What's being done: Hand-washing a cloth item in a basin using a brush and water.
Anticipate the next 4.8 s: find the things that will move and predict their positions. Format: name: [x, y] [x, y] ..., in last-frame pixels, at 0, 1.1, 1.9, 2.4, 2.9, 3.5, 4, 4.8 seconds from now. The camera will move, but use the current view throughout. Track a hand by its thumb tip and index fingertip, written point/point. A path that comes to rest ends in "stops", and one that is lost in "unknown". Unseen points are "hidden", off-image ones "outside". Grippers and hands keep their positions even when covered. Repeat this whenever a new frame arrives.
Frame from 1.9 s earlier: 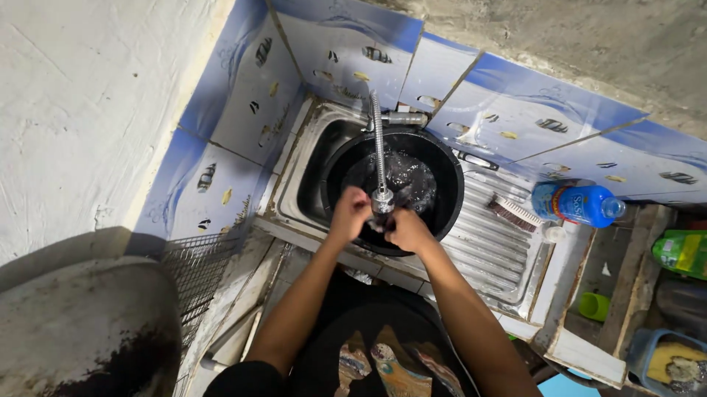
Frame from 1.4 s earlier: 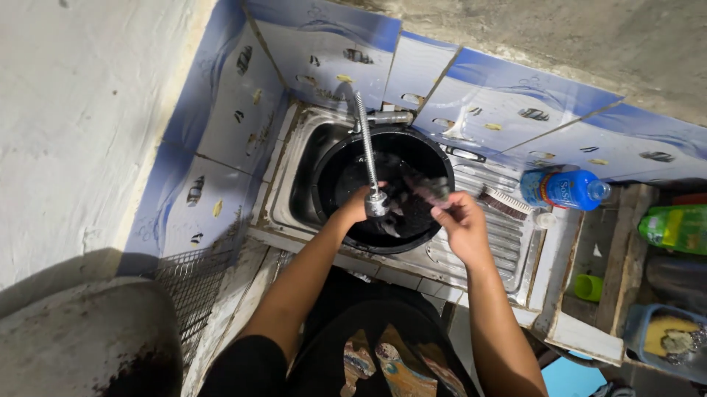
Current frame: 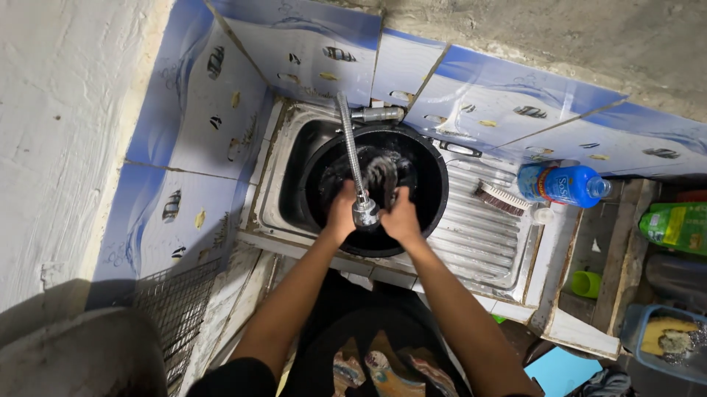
black, grey and pink knitted cloth: [380, 185] [380, 190] [388, 181] [381, 194] [383, 191] [400, 178] [424, 176] [422, 193]
left hand: [372, 196]/[366, 195] [374, 188]/[366, 186] [339, 172]/[329, 171] [380, 210]/[355, 183] [383, 199]/[379, 199] [403, 194]/[395, 195] [398, 202]/[404, 189] [417, 210]/[409, 157]
right hand: [381, 206]/[395, 189] [382, 194]/[389, 190] [431, 172]/[436, 168] [390, 206]/[404, 188] [380, 207]/[382, 187] [405, 199]/[407, 188] [437, 167]/[442, 158] [434, 221]/[432, 223]

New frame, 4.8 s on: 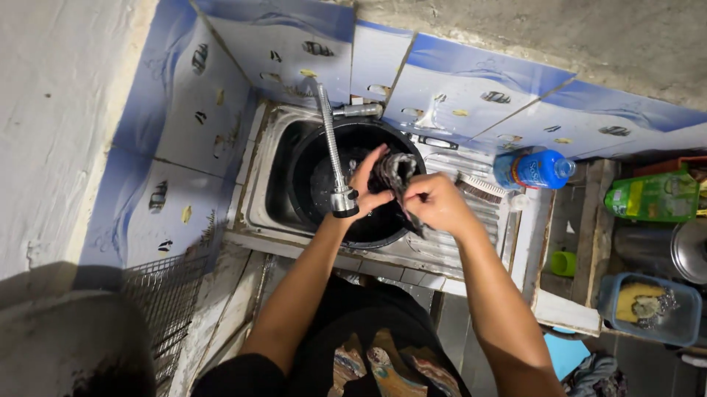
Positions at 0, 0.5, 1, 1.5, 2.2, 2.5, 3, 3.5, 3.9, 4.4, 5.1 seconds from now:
black, grey and pink knitted cloth: [397, 179] [391, 185] [390, 168] [422, 160] [433, 187] [453, 180] [520, 198] [468, 238] [506, 243] [464, 230] [451, 240]
left hand: [394, 196]/[384, 146] [388, 192]/[379, 173] [389, 218]/[360, 147] [403, 193]/[373, 142] [410, 188]/[407, 168] [442, 188]/[430, 162] [498, 201]/[491, 173] [454, 227]/[438, 202] [458, 247]/[440, 240] [443, 253]/[443, 239] [424, 242]/[404, 229]
right hand: [409, 203]/[407, 205] [394, 189]/[415, 171] [400, 161]/[404, 141] [442, 157]/[460, 133] [449, 213]/[443, 205] [461, 207]/[457, 219] [530, 220]/[520, 209] [482, 264]/[481, 266] [555, 268]/[554, 268] [501, 249]/[495, 244] [476, 250]/[496, 247]

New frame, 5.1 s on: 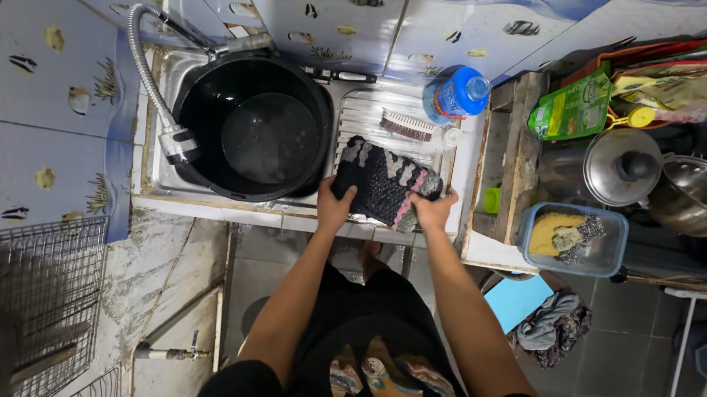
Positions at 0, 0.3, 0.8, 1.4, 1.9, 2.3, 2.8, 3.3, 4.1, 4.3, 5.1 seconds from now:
black, grey and pink knitted cloth: [384, 184] [389, 183] [376, 173] [369, 166] [366, 171] [372, 163] [372, 160] [371, 158] [391, 173] [386, 165] [385, 158]
left hand: [352, 187]/[333, 176] [360, 191]/[340, 168] [354, 176]/[359, 171] [362, 153]/[352, 151] [355, 144]/[350, 147] [359, 141]/[354, 146] [363, 152]/[346, 154] [359, 149]/[347, 159] [383, 150]/[359, 133] [386, 143]/[360, 124] [379, 134]/[357, 124]
right hand: [411, 193]/[436, 189] [413, 190]/[433, 185] [356, 183]/[377, 164] [369, 151]/[381, 145] [369, 139]/[380, 144] [373, 161]/[397, 142] [378, 163]/[408, 155] [376, 164]/[401, 159] [401, 169]/[436, 162] [395, 154]/[420, 157] [399, 144]/[411, 145]

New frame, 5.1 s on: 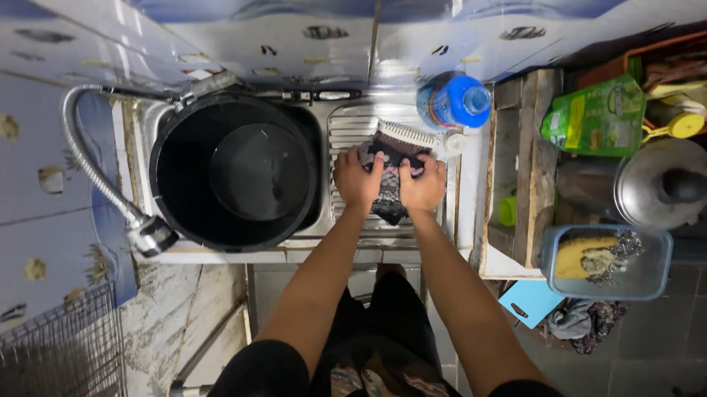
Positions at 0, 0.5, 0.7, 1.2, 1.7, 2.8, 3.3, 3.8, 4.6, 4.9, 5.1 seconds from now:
black, grey and pink knitted cloth: [391, 179] [378, 207] [376, 200] [376, 204] [397, 188] stops
black plastic basin: [235, 171] [235, 171] [235, 171] [235, 171] [243, 157] [190, 179] [162, 177] [160, 177] [197, 171] [206, 161] [176, 166]
left hand: [382, 155]/[356, 147] [359, 180]/[357, 174] [359, 175]/[354, 173] [357, 172]/[353, 173] [297, 222]/[296, 217] [191, 198]/[177, 193] [188, 198]/[178, 191] [190, 202]/[176, 190] [236, 185]/[232, 177] [242, 180]/[236, 183] [221, 185]/[227, 185]
right hand: [405, 163]/[418, 162] [367, 182]/[385, 180] [368, 176]/[381, 176] [369, 172]/[382, 174] [340, 172]/[346, 163] [286, 174]/[295, 158] [222, 179]/[234, 169] [235, 174]/[242, 168] [245, 169]/[254, 159] [231, 174]/[235, 160] [209, 161]/[219, 150]

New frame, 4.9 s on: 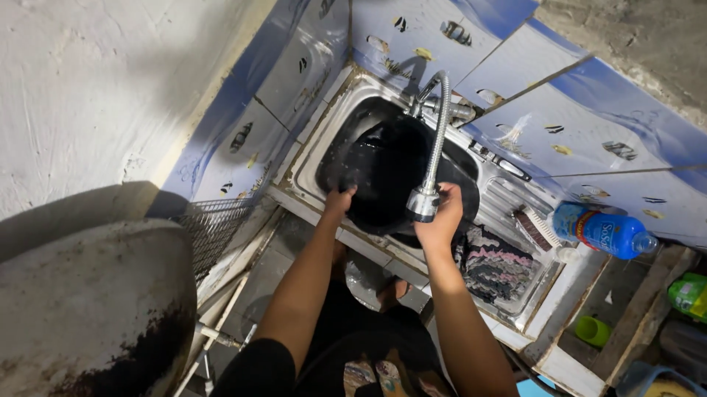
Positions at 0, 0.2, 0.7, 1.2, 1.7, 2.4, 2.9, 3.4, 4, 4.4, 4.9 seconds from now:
black plastic basin: [404, 176] [392, 171] [390, 168] [404, 174] [406, 182] [421, 192] [412, 192] [401, 187] [408, 200] [415, 190] [416, 191]
left hand: [356, 186]/[341, 184] [351, 185]/[344, 184] [355, 191]/[338, 198] [366, 192]/[366, 190] [344, 180]/[348, 190] [343, 187]/[356, 188] [343, 189]/[349, 195] [406, 228]/[391, 221] [412, 272]/[405, 255] [420, 259]/[415, 246] [417, 251]/[416, 236]
right hand: [419, 197]/[434, 191] [410, 179]/[425, 176] [410, 164]/[410, 168] [448, 190]/[464, 201] [462, 194]/[474, 207] [469, 199]/[474, 203] [476, 208]/[479, 210] [445, 231]/[446, 226] [449, 238]/[465, 228] [470, 237]/[477, 229] [449, 230]/[473, 224]

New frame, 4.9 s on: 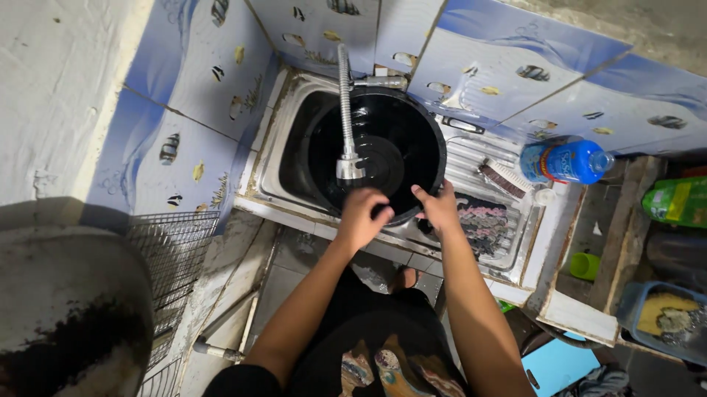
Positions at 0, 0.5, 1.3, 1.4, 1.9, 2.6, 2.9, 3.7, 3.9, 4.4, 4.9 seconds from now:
black, grey and pink knitted cloth: [476, 223] [476, 223] [458, 212] [460, 213] [487, 217] [462, 213] [463, 217] [542, 225] [515, 235] [467, 232] [467, 232]
left hand: [385, 214]/[382, 199] [312, 170]/[300, 163] [367, 207]/[361, 194] [407, 227]/[407, 215] [456, 226]/[431, 190] [440, 184]/[429, 189] [427, 200]/[430, 194] [551, 265]/[541, 219] [500, 229]/[491, 213] [449, 213]/[428, 198] [440, 201]/[429, 205]
right hand: [416, 187]/[442, 178] [433, 183]/[431, 174] [432, 233]/[458, 192] [431, 245]/[458, 192] [527, 227]/[529, 208] [457, 226]/[479, 210] [448, 218]/[471, 183] [530, 244]/[541, 219] [518, 249]/[535, 220] [471, 216]/[479, 218] [455, 213]/[467, 208]

